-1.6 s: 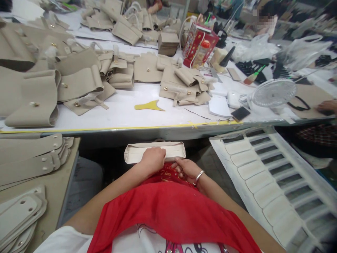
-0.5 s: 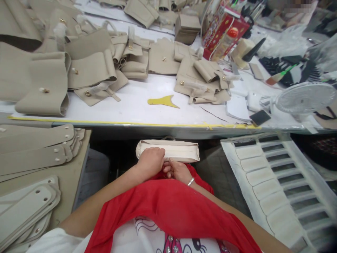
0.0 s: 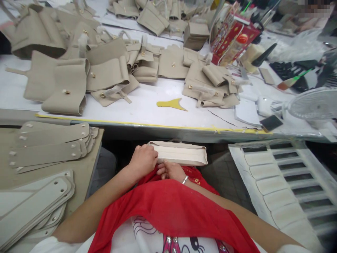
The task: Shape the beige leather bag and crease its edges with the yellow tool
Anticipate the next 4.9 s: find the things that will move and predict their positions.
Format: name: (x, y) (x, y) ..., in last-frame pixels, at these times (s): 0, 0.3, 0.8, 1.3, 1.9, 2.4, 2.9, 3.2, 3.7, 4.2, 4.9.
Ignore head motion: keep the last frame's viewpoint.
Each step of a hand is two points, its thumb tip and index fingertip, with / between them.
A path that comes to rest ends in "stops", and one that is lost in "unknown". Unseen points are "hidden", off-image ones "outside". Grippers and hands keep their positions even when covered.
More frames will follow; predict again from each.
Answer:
beige leather bag: (176, 153) (177, 152) (180, 155) (183, 156) (183, 156) (184, 158) (181, 158) (178, 159) (178, 161) (176, 159) (178, 155)
yellow forked creasing tool: (173, 104) (173, 104) (173, 104) (176, 105) (216, 139) (213, 161) (212, 158) (214, 158) (214, 156) (204, 151) (214, 163)
left hand: (157, 157)/(153, 161) (157, 157)/(154, 157) (182, 168)/(184, 148) (176, 109)/(170, 104) (227, 151)/(220, 148) (218, 142)/(211, 153) (208, 133)/(207, 147) (209, 143)/(203, 153) (207, 148)/(198, 154) (196, 146)/(190, 152) (209, 174)/(204, 148)
right hand: (165, 160)/(159, 168) (157, 159)/(153, 168) (217, 158)/(205, 168) (233, 154)/(225, 158) (233, 133)/(226, 134) (217, 150)/(215, 158) (211, 144)/(209, 150) (208, 145)/(208, 149) (205, 147)/(206, 150) (195, 143)/(195, 146) unknown

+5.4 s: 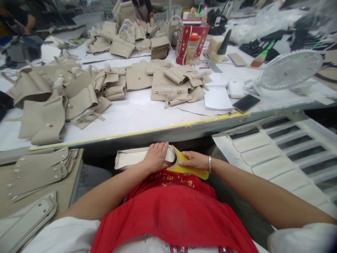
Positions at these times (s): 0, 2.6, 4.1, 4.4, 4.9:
beige leather bag: (144, 157) (139, 158) (139, 157) (138, 159) (136, 160)
yellow forked creasing tool: (185, 165) (177, 138) (172, 137) (182, 134) (172, 131)
left hand: (171, 161)/(168, 143) (168, 166)/(166, 146) (169, 164)/(165, 147) (167, 167)/(164, 147) (167, 168)/(163, 147)
right hand: (178, 165)/(178, 162) (169, 133)/(170, 135) (163, 134)/(165, 133) (171, 131)/(172, 131) (164, 129)/(167, 132)

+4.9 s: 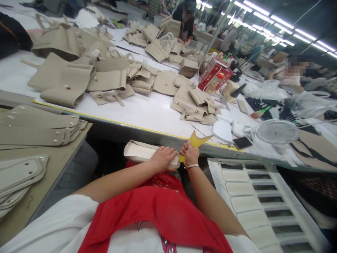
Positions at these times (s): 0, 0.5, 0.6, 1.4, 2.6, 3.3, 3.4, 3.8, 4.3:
beige leather bag: (152, 155) (153, 154) (153, 154) (156, 156) (154, 152) (157, 151) stops
yellow forked creasing tool: (194, 143) (194, 147) (194, 148) hidden (140, 131) (143, 131) (145, 131) (150, 134) (149, 134)
left hand: (176, 173)/(177, 153) (177, 171)/(178, 152) (177, 170)/(178, 152) (176, 169)/(178, 151) (114, 135)/(134, 136) (132, 140)/(135, 140) (136, 141)/(135, 137) (133, 142)/(133, 134) (132, 143)/(131, 127)

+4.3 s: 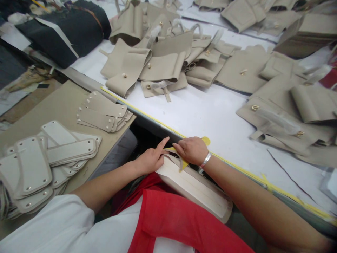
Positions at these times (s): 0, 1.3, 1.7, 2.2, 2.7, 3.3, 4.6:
yellow forked creasing tool: (189, 153) (186, 147) (188, 153) (189, 161) (189, 161) (193, 171) (192, 157)
left hand: (164, 158)/(169, 137) (166, 150)/(171, 158) (168, 152)/(169, 161) (168, 151)/(171, 163) (170, 153)/(173, 161) (174, 158)/(174, 162) (171, 155)/(175, 156)
right hand: (174, 144)/(182, 149) (168, 148)/(177, 147) (169, 151)/(178, 152) (172, 153)/(180, 156) (173, 153)/(181, 156) (179, 161)/(185, 166) (175, 151)/(182, 155)

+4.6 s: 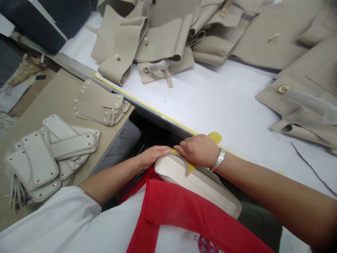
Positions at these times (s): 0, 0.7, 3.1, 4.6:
beige leather bag: (198, 185) (185, 188) (172, 196) (197, 203)
yellow forked creasing tool: (196, 154) (193, 172) hidden (155, 183)
left hand: (172, 151)/(176, 152) (165, 155)/(174, 149) (156, 147)/(170, 150) (160, 147)/(173, 149)
right hand: (175, 148)/(185, 150) (186, 148)/(193, 160) unknown

